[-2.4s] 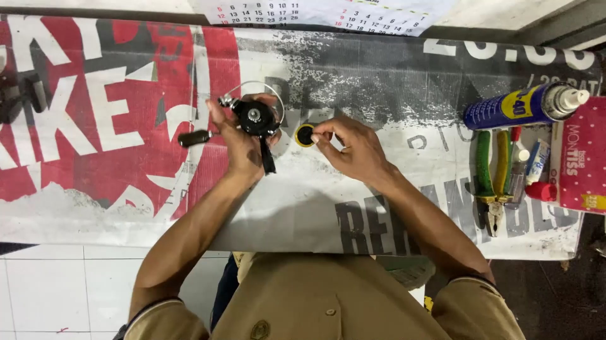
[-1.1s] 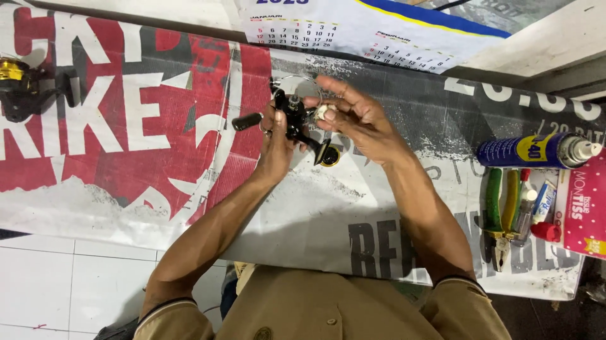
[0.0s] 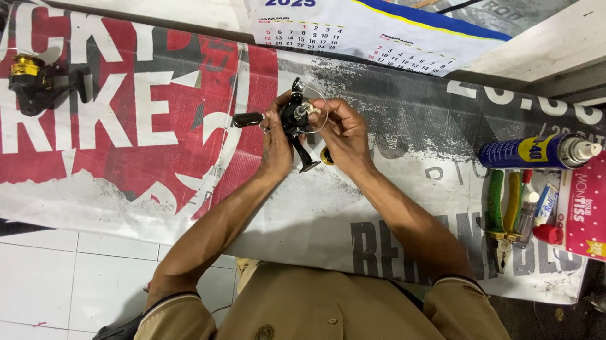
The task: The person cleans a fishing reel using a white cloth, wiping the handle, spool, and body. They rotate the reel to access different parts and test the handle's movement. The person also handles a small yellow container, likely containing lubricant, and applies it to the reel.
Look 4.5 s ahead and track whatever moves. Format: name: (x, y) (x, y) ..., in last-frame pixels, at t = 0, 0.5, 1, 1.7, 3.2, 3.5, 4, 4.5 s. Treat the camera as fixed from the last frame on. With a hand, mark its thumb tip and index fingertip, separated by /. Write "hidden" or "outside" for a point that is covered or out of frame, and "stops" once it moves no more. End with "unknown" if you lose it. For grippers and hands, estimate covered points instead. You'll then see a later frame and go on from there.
small crumpled white cloth: (311, 110) (299, 124) (314, 111) (310, 118) (309, 120) (324, 105) (304, 118) (296, 123)
left hand: (268, 110)/(293, 94) (261, 103)/(285, 87) (269, 120)/(300, 104) (267, 114)/(302, 107) (253, 108)/(297, 104) (259, 107)/(307, 120) (259, 100)/(298, 110) (262, 102)/(300, 109)
right hand: (311, 116)/(315, 102) (298, 131)/(304, 120) (315, 114)/(321, 102) (309, 120)/(311, 113) (310, 119)/(316, 110) (329, 99)/(329, 86) (307, 122)/(303, 113) (303, 130)/(300, 124)

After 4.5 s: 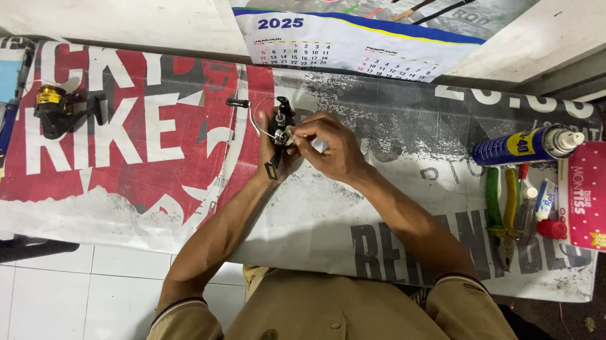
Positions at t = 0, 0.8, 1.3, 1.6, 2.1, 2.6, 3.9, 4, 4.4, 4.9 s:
black spinning fishing reel: (280, 127) (293, 125) (293, 119) (294, 121) (290, 119) (288, 123) (295, 140) (295, 138) (297, 139) (293, 132)
small crumpled white cloth: (292, 133) (328, 110) (325, 116) (327, 115) (314, 118) (316, 123) (323, 143) (324, 138) (330, 135) (336, 118)
left hand: (261, 117)/(297, 121) (294, 134)/(293, 121) (263, 119)/(294, 106) (282, 122)/(297, 100) (292, 125)/(287, 102) (298, 129)/(291, 104) (305, 149)/(299, 118) (308, 147)/(298, 113) (310, 145)/(295, 113) (290, 136)/(304, 111)
right hand: (299, 139)/(295, 133) (336, 108)/(333, 97) (331, 113)/(328, 102) (336, 112)/(332, 98) (319, 122)/(321, 108) (315, 126)/(321, 113) (320, 142)/(328, 129) (323, 138)/(330, 127) (325, 139)/(333, 124) (338, 119)/(337, 103)

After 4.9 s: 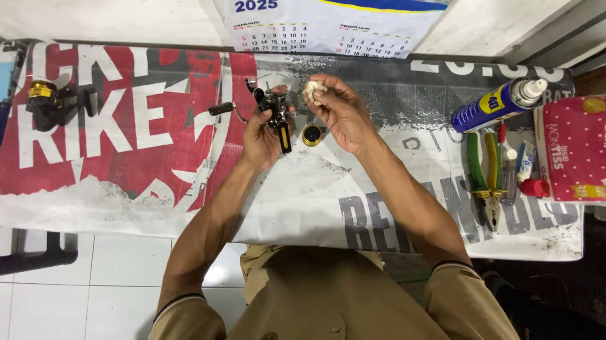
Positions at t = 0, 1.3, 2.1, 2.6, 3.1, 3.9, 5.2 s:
black spinning fishing reel: (274, 109) (288, 114) (289, 121) (288, 127) (276, 107) (285, 116) (283, 112)
small crumpled white cloth: (313, 92) (312, 102) (329, 102) (340, 101) (333, 89) (286, 123) (325, 99)
left hand: (271, 111)/(283, 88) (282, 134)/(284, 103) (291, 130)/(292, 111) (295, 133)/(297, 111) (276, 122)/(279, 108) (296, 137)/(282, 100) (289, 127)/(287, 133)
right hand: (315, 91)/(313, 77) (312, 97)/(301, 97) (309, 121)/(304, 109) (318, 96)/(320, 84) (325, 90)/(321, 73) (293, 128)/(289, 122) (321, 104)/(312, 96)

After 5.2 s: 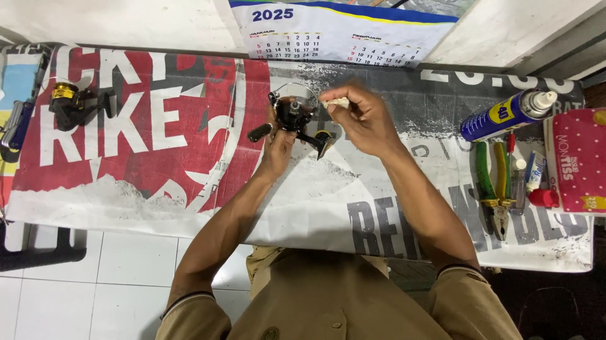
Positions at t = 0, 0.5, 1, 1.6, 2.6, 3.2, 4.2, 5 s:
black spinning fishing reel: (294, 115) (300, 122) (300, 125) (303, 125) (305, 123) (303, 126) (292, 111) (291, 110)
small crumpled white cloth: (336, 103) (340, 118) (339, 121) (324, 116) (340, 100) (314, 120) (336, 105) (305, 129)
left hand: (299, 130)/(297, 136) (303, 137)/(299, 103) (301, 141)/(301, 110) (305, 137)/(305, 113) (306, 136)/(306, 107) (302, 130)/(305, 104) (296, 136)/(293, 112) (298, 133)/(285, 103)
right hand: (332, 109)/(324, 100) (318, 116)/(315, 104) (318, 126)/(312, 115) (318, 123)/(313, 106) (342, 96)/(329, 92) (317, 125)/(305, 111) (336, 109)/(331, 97) (313, 127)/(312, 129)

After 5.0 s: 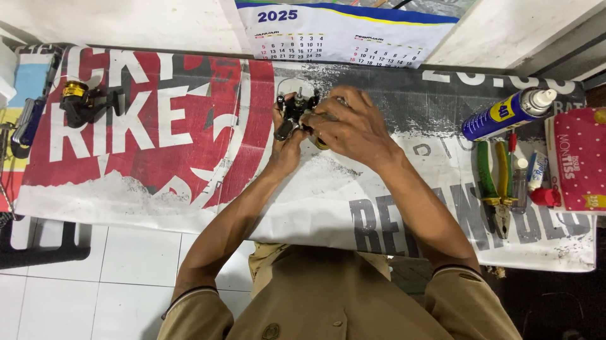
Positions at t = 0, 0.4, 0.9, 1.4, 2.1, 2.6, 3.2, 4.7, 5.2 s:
black spinning fishing reel: (294, 110) (295, 109) (295, 112) (299, 118) (289, 110) (291, 111) (290, 108) (277, 103) (283, 105)
small crumpled white cloth: (308, 127) (298, 121) (314, 114) (320, 112) (311, 110) (327, 99) (320, 115) (304, 120) (306, 117)
left hand: (301, 132)/(288, 102) (301, 135)/(285, 109) (308, 133)/(290, 99) (302, 139)/(293, 104) (293, 136)/(294, 126) (289, 128)/(287, 94) (287, 123)/(293, 110) (265, 118)/(277, 97) (276, 112)/(287, 91)
right hand: (316, 125)/(315, 127) (308, 126)/(298, 121) (312, 116)/(310, 110) (323, 112)/(328, 100) (315, 116)/(308, 106) (330, 101)/(326, 92) (306, 122)/(304, 113) (308, 117)/(300, 110) (304, 122)/(296, 113)

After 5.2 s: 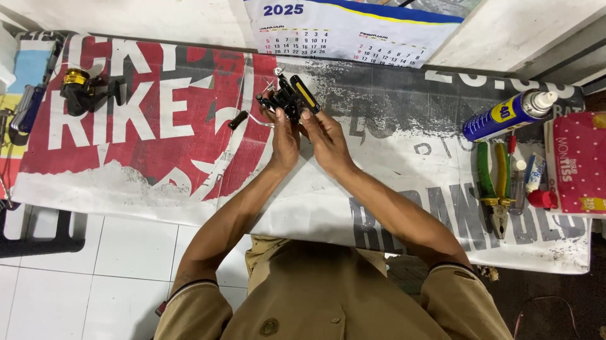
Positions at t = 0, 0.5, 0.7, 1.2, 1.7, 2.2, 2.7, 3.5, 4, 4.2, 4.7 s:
black spinning fishing reel: (286, 100) (281, 99) (293, 106) (278, 101) (281, 101) (275, 102) (278, 106) (295, 111) (296, 106) (291, 108) (288, 113)
small crumpled white cloth: (310, 112) (312, 109) hidden hidden hidden (293, 142) (313, 109) (311, 106) (294, 120) (293, 120) (304, 114)
left hand: (279, 107)/(291, 86) (273, 113)/(281, 97) (285, 112)/(290, 91) (277, 122)/(262, 104) (273, 114)/(265, 90) (261, 112)/(256, 83) (290, 118)/(256, 88) (320, 135)/(291, 97) (306, 121)/(291, 91) (307, 118)/(289, 93) (291, 142)/(283, 99)
right hand: (307, 118)/(299, 108) (320, 103)/(317, 94) (314, 110)/(310, 96) (299, 119)/(299, 103) (295, 132)/(284, 124) (301, 143)/(290, 133) (312, 113)/(311, 99) (312, 112)/(309, 101) (304, 120)/(300, 116) (300, 121)/(296, 116) (311, 114)/(307, 109)

